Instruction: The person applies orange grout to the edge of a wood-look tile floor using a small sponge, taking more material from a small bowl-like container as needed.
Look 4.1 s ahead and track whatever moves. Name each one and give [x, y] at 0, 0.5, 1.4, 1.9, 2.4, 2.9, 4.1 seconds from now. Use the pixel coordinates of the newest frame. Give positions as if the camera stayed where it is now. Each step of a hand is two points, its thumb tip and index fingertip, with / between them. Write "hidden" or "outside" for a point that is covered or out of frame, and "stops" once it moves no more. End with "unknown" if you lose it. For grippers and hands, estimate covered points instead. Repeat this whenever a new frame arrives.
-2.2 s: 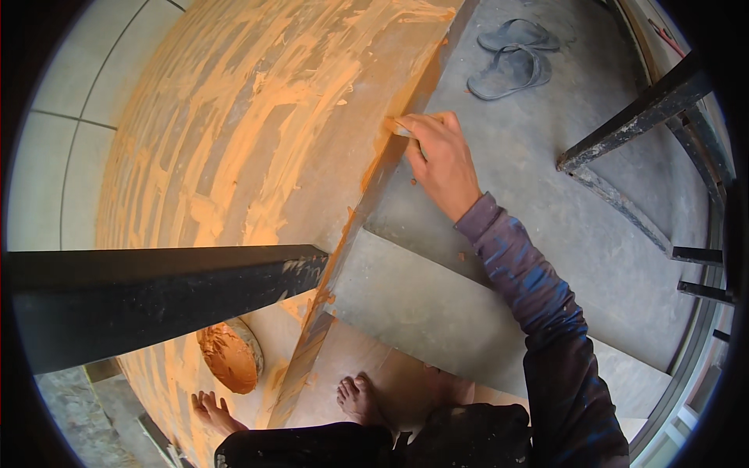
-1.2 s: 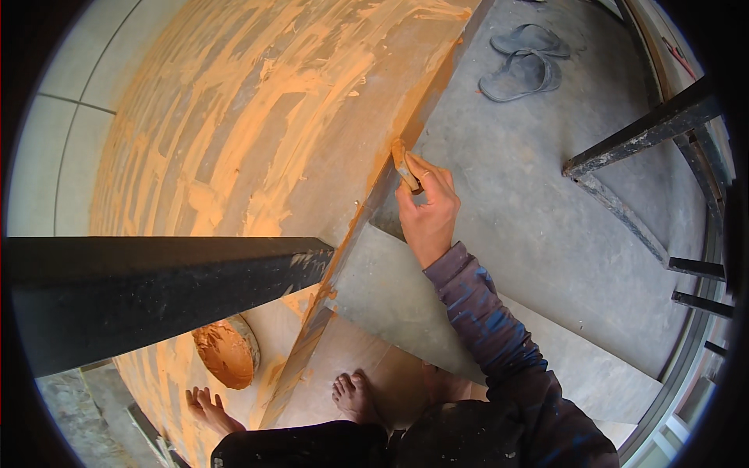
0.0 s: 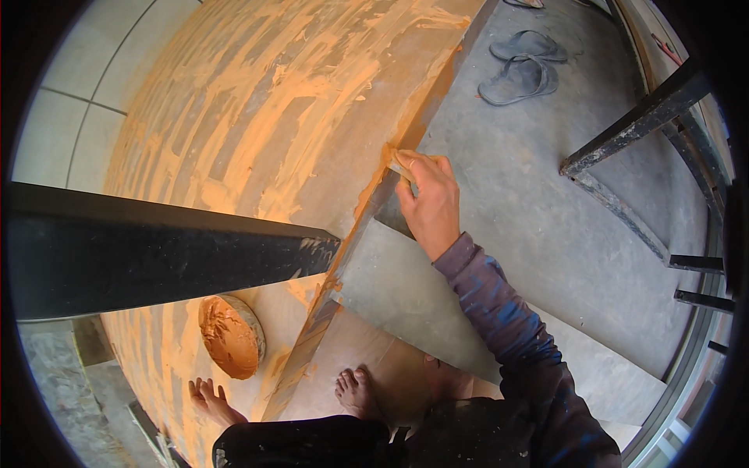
small grout-covered sponge: [396, 161] [371, 205] [373, 205] [368, 218] [375, 159] [378, 206] [382, 212]
left hand: [198, 385]/[188, 381] [216, 371]/[209, 364] [224, 372]/[209, 365] [221, 372]/[206, 367] [221, 372]/[207, 366] [221, 370]/[208, 365] [220, 370]/[206, 360]
right hand: [400, 187]/[395, 167] [374, 220]/[380, 208] [379, 222]/[380, 197] [373, 233]/[375, 208] [387, 183]/[381, 161] [382, 231]/[387, 218] [385, 196]/[387, 201]

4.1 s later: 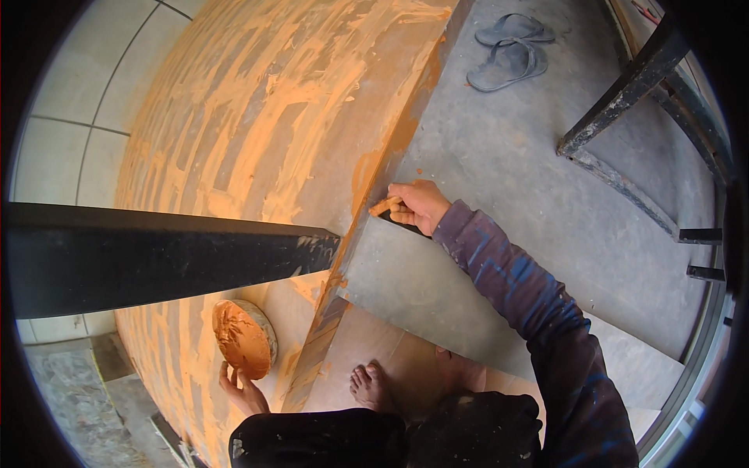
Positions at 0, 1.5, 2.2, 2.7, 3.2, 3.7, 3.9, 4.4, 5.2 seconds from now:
small grout-covered sponge: [385, 206] [498, 150] [488, 168] stops
left hand: [237, 371]/[224, 362] [291, 349]/[300, 324] [449, 36]/[428, 14] [450, 35]/[439, 15] [442, 27]/[427, 17] [441, 24]/[429, 15] [438, 24]/[423, 15] [440, 27]/[410, 17] [441, 28]/[422, 16]
right hand: [387, 190]/[389, 195] [496, 148]/[507, 138] [491, 179]/[500, 152] stops

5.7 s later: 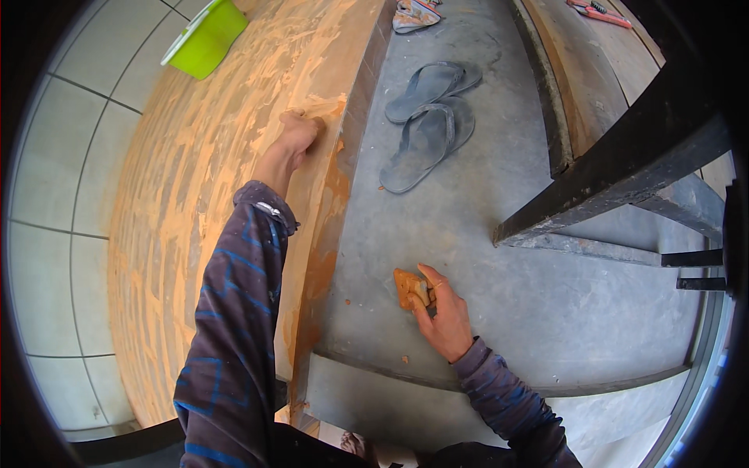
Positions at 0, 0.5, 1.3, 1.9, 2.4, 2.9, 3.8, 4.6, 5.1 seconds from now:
small grout-covered sponge: [411, 289] [414, 285] [359, 106] [379, 112] [341, 168] [361, 147] [344, 160] [359, 130] [369, 129]
left hand: [322, 118]/[300, 114] [332, 124]/[305, 109] [298, 120]/[296, 129] [285, 121]/[287, 133] [299, 124]/[295, 120] [298, 121]/[300, 125] [291, 123]/[295, 123] [304, 123]/[303, 119] [306, 124]/[303, 119]
right hand: [415, 301]/[422, 266] [418, 291]/[429, 259] [355, 106]/[365, 108] [368, 122]/[376, 111] [354, 171]/[351, 153] [364, 162]/[365, 145] [353, 167]/[350, 148] [370, 146]/[369, 131] [369, 121]/[379, 119]

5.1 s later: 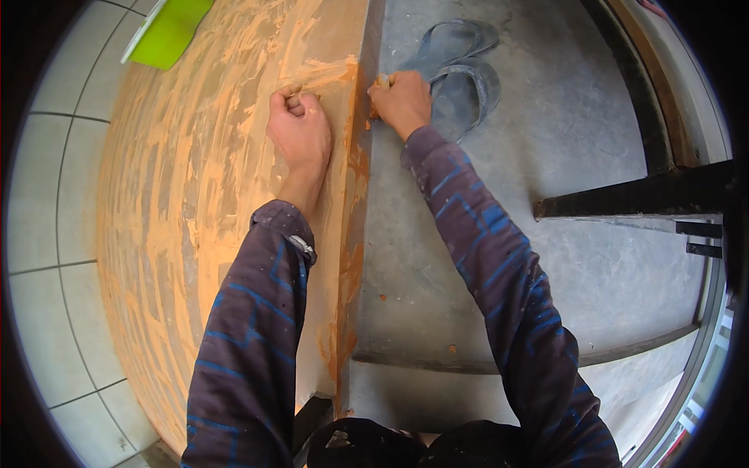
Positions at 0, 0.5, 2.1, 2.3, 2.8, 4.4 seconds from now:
small grout-covered sponge: [378, 96] [366, 72] [363, 110] [366, 88] [383, 66] [440, 281]
left hand: [306, 95]/[300, 90] [302, 97]/[295, 93] [293, 98]/[291, 93] [300, 97]/[299, 90] [301, 95]/[298, 90] [481, 423]/[496, 410]
right hand: [378, 87]/[388, 84] [367, 69]/[369, 69] [372, 115]/[376, 107] [376, 108]/[379, 99] [386, 78]/[387, 64] [446, 283]/[442, 268]

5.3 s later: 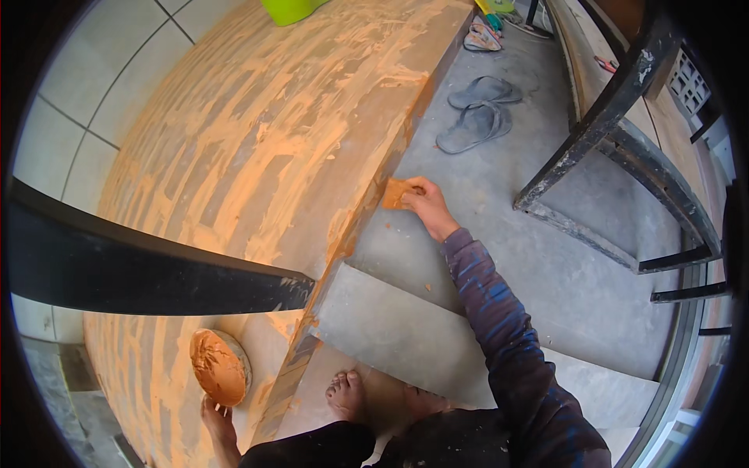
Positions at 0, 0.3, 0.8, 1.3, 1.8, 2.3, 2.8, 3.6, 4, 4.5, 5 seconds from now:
small grout-covered sponge: [398, 194] [421, 202] [308, 349] [123, 440] [40, 210] [87, 71] hidden [478, 77] [452, 82] [451, 89] [438, 89]
small bowl of orange grout: [220, 367] [218, 364] [179, 376] [60, 396] hidden [100, 26] outside [432, 27] [440, 36] [446, 38] [448, 36]
left hand: [206, 395]/[209, 389] [213, 391]/[218, 384] [192, 402]/[194, 389] [113, 440]/[130, 422] [29, 257]/[58, 245] [86, 71]/[113, 76] outside outside/[430, 8] [437, 9]/[441, 18] [443, 9]/[447, 19] [446, 9]/[448, 18]
right hand: [396, 203]/[391, 197] [429, 204]/[426, 194] [315, 351]/[300, 332] [118, 439]/[122, 421] [35, 226]/[36, 203] [84, 73]/[96, 60] unknown

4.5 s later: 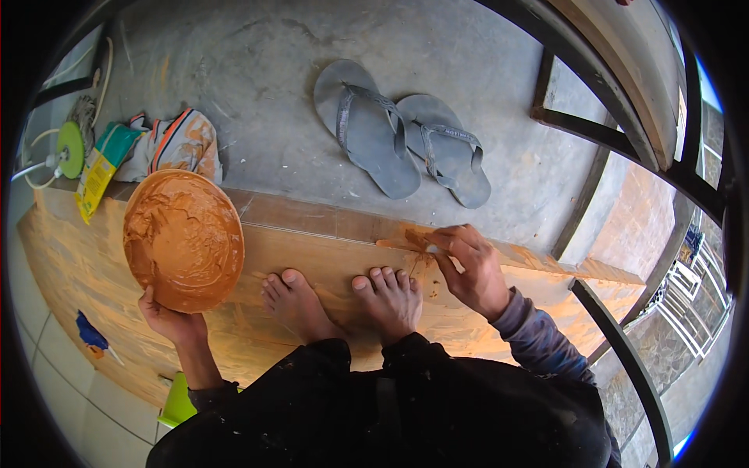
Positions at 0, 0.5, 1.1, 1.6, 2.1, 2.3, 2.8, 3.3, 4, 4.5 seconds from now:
small grout-covered sponge: [423, 241] [418, 256] [441, 234] [407, 237] [343, 221] [356, 242] [373, 240] [386, 245] [348, 202] [346, 201]
small bowl of orange grout: [184, 241] [179, 238] [172, 242] [176, 266] [174, 275] [175, 272] [174, 274] [173, 276] hidden hidden
left hand: [144, 286]/[151, 264] [142, 284]/[146, 260] [139, 289]/[143, 266] [148, 309]/[151, 288] [148, 317]/[151, 296] stops
right hand: [440, 255]/[432, 235] [436, 278]/[431, 266] [459, 245]/[452, 232] [415, 236]/[420, 234] [366, 238]/[349, 212] [381, 267]/[364, 245] [403, 242]/[379, 229] [414, 258]/[398, 243] [356, 215]/[350, 206] [368, 206]/[358, 192]

